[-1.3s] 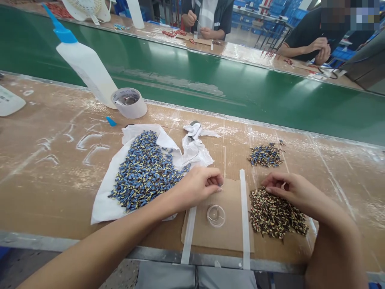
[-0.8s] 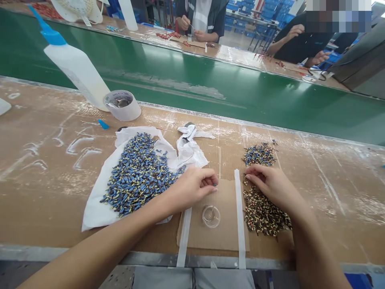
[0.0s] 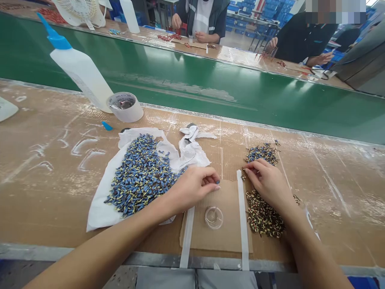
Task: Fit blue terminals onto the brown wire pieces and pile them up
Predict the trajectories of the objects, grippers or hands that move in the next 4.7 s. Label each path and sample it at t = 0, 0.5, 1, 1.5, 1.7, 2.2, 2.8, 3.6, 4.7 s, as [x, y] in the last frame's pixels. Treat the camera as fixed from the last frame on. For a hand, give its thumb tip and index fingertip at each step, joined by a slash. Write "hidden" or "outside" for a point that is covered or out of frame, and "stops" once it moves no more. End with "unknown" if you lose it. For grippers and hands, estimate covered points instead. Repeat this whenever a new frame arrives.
small blue terminal: [218, 185] [221, 182] [221, 180] [221, 181] [221, 183] [221, 186] [226, 177] [220, 182] [219, 180]
small brown wire piece: [243, 169] [228, 178] [225, 177] [225, 180] [225, 181] [225, 183] [231, 176] [225, 179] [223, 179]
left hand: [218, 187]/[219, 187] [221, 185]/[224, 186] [221, 181]/[224, 184] [219, 180]/[220, 186] [217, 181]/[219, 187] [214, 183]/[217, 190] [221, 183]/[225, 177] [216, 183]/[213, 192] [210, 185]/[213, 190]
right hand: [248, 169]/[245, 171] [232, 179]/[229, 178] [227, 183]/[226, 183] [227, 185]/[226, 187] [226, 185]/[227, 190] [225, 187]/[229, 192] [233, 180]/[233, 182] [226, 182]/[226, 183] [224, 180]/[224, 185]

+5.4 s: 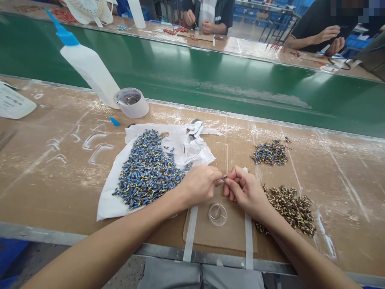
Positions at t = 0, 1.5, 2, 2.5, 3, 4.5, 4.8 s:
small blue terminal: [223, 179] [275, 156] hidden hidden hidden hidden hidden
small brown wire piece: [226, 177] [278, 154] hidden hidden hidden hidden hidden
thin wooden toothpick: [218, 211] [218, 211] [218, 211] [216, 210] [218, 212] [230, 177] [230, 178]
small blue terminal: hidden hidden [209, 163] [216, 173] [221, 174] [225, 184] [225, 184]
left hand: [215, 182]/[216, 189] [173, 147]/[167, 147] [212, 168]/[211, 163] [214, 174]/[219, 177] [220, 174]/[222, 177] [227, 190]/[225, 191] [226, 191]/[225, 191]
right hand: [225, 180]/[229, 187] [280, 150]/[276, 148] [234, 183]/[230, 185] [219, 212]/[217, 208] [219, 211]/[221, 216] [235, 180]/[233, 179] [235, 181]/[233, 182]

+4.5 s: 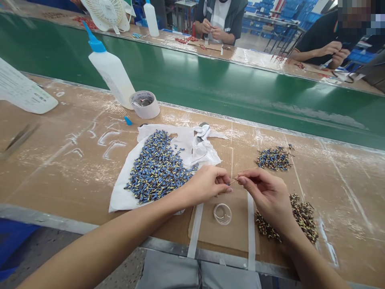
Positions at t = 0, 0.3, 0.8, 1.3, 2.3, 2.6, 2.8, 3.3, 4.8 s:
thin wooden toothpick: [235, 178] [235, 179] [235, 180] [225, 212] [222, 209] stops
small blue terminal: [230, 184] [230, 185] [229, 185] [227, 183] [227, 170] [230, 173] stops
small brown wire piece: hidden hidden hidden hidden [246, 172] [236, 172] [235, 173] stops
left hand: [232, 190]/[230, 191] [231, 191]/[230, 191] [231, 191]/[231, 190] [228, 186]/[230, 187] [225, 173]/[229, 174] [229, 176]/[231, 177] [229, 176]/[232, 178] [227, 173]/[224, 178] [227, 178]/[224, 184]
right hand: [240, 180]/[238, 180] [240, 181]/[238, 183] [240, 183]/[240, 186] [230, 212]/[226, 213] [246, 177]/[248, 179] [237, 176]/[238, 177] [236, 178]/[237, 178] [236, 179]/[237, 182] [236, 180]/[237, 182]

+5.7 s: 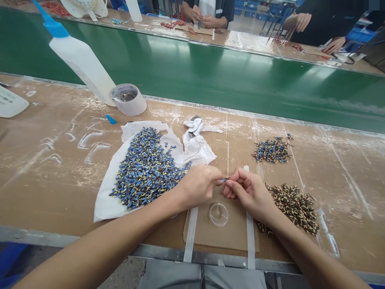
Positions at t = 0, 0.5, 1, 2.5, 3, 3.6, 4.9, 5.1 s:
thin wooden toothpick: [218, 210] [218, 210] [218, 210] [218, 209] [217, 212] [217, 212] [221, 208] [233, 190]
small blue terminal: [223, 181] [221, 178] [276, 150] hidden hidden hidden hidden hidden
small brown wire piece: [227, 178] [225, 175] [278, 146] hidden hidden hidden hidden hidden
small blue terminal: hidden hidden hidden [214, 176] [221, 183] [221, 180] [224, 178] [226, 180]
left hand: [215, 182]/[217, 191] [216, 180]/[213, 190] [166, 152]/[161, 150] [212, 179]/[212, 181] [220, 184]/[218, 186] [224, 184]/[223, 185] [222, 182]/[226, 183] [226, 185]/[229, 185]
right hand: [227, 181]/[230, 188] [227, 178]/[228, 185] [276, 146]/[277, 142] [220, 210]/[216, 207] [224, 182]/[224, 187] [226, 182]/[225, 186] [224, 202]/[225, 206] [238, 183]/[235, 184]

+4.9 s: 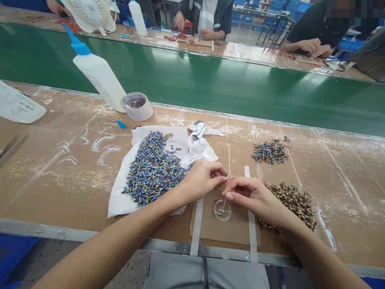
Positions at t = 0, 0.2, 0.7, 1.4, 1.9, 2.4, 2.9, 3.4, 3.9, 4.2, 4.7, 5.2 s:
thin wooden toothpick: [224, 203] [235, 186] [237, 174] [233, 177] [233, 178] [223, 208] [220, 205] stops
small brown wire piece: hidden hidden hidden hidden hidden hidden hidden hidden [247, 167] [236, 171] [233, 174] [232, 177]
left hand: [224, 180]/[228, 181] [229, 182]/[231, 183] [230, 184]/[231, 184] [229, 185]/[230, 186] [229, 186]/[232, 186] [227, 185]/[232, 186] [227, 184]/[229, 184] [226, 184]/[229, 185] [228, 180]/[229, 179] [226, 176]/[231, 177] [228, 176]/[229, 179] [224, 176]/[222, 182]
right hand: [228, 196]/[228, 200] [240, 178]/[237, 181] [245, 172]/[243, 170] [241, 175]/[238, 175] [241, 178]/[239, 177] [228, 207]/[222, 213] [275, 182]/[275, 184] [268, 184]/[269, 187] [248, 172]/[250, 172] [238, 174]/[239, 174] [236, 179]/[236, 180] [234, 181]/[237, 185]

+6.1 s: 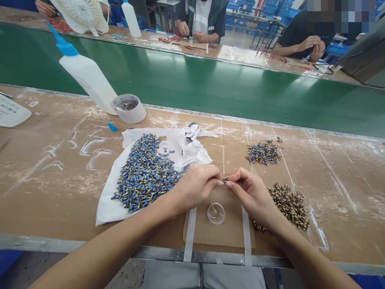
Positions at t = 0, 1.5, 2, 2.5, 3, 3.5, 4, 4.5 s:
small blue terminal: [223, 181] [221, 182] [221, 183] [222, 183] [220, 177] [220, 182] [219, 179] [267, 148]
small brown wire piece: [226, 179] [224, 179] [224, 180] [224, 180] [223, 176] [223, 179] [223, 176] [269, 145]
left hand: [217, 182]/[219, 186] [214, 184]/[214, 190] [212, 186]/[217, 191] [215, 185]/[218, 191] [215, 180]/[211, 188] [212, 184]/[214, 190] [214, 183]/[214, 189] [160, 157]/[158, 155]
right hand: [227, 183]/[229, 187] [225, 183]/[227, 188] [224, 184]/[228, 190] [225, 184]/[228, 189] [226, 179]/[225, 181] [223, 182]/[227, 188] [221, 181]/[224, 187] [269, 146]/[268, 146]

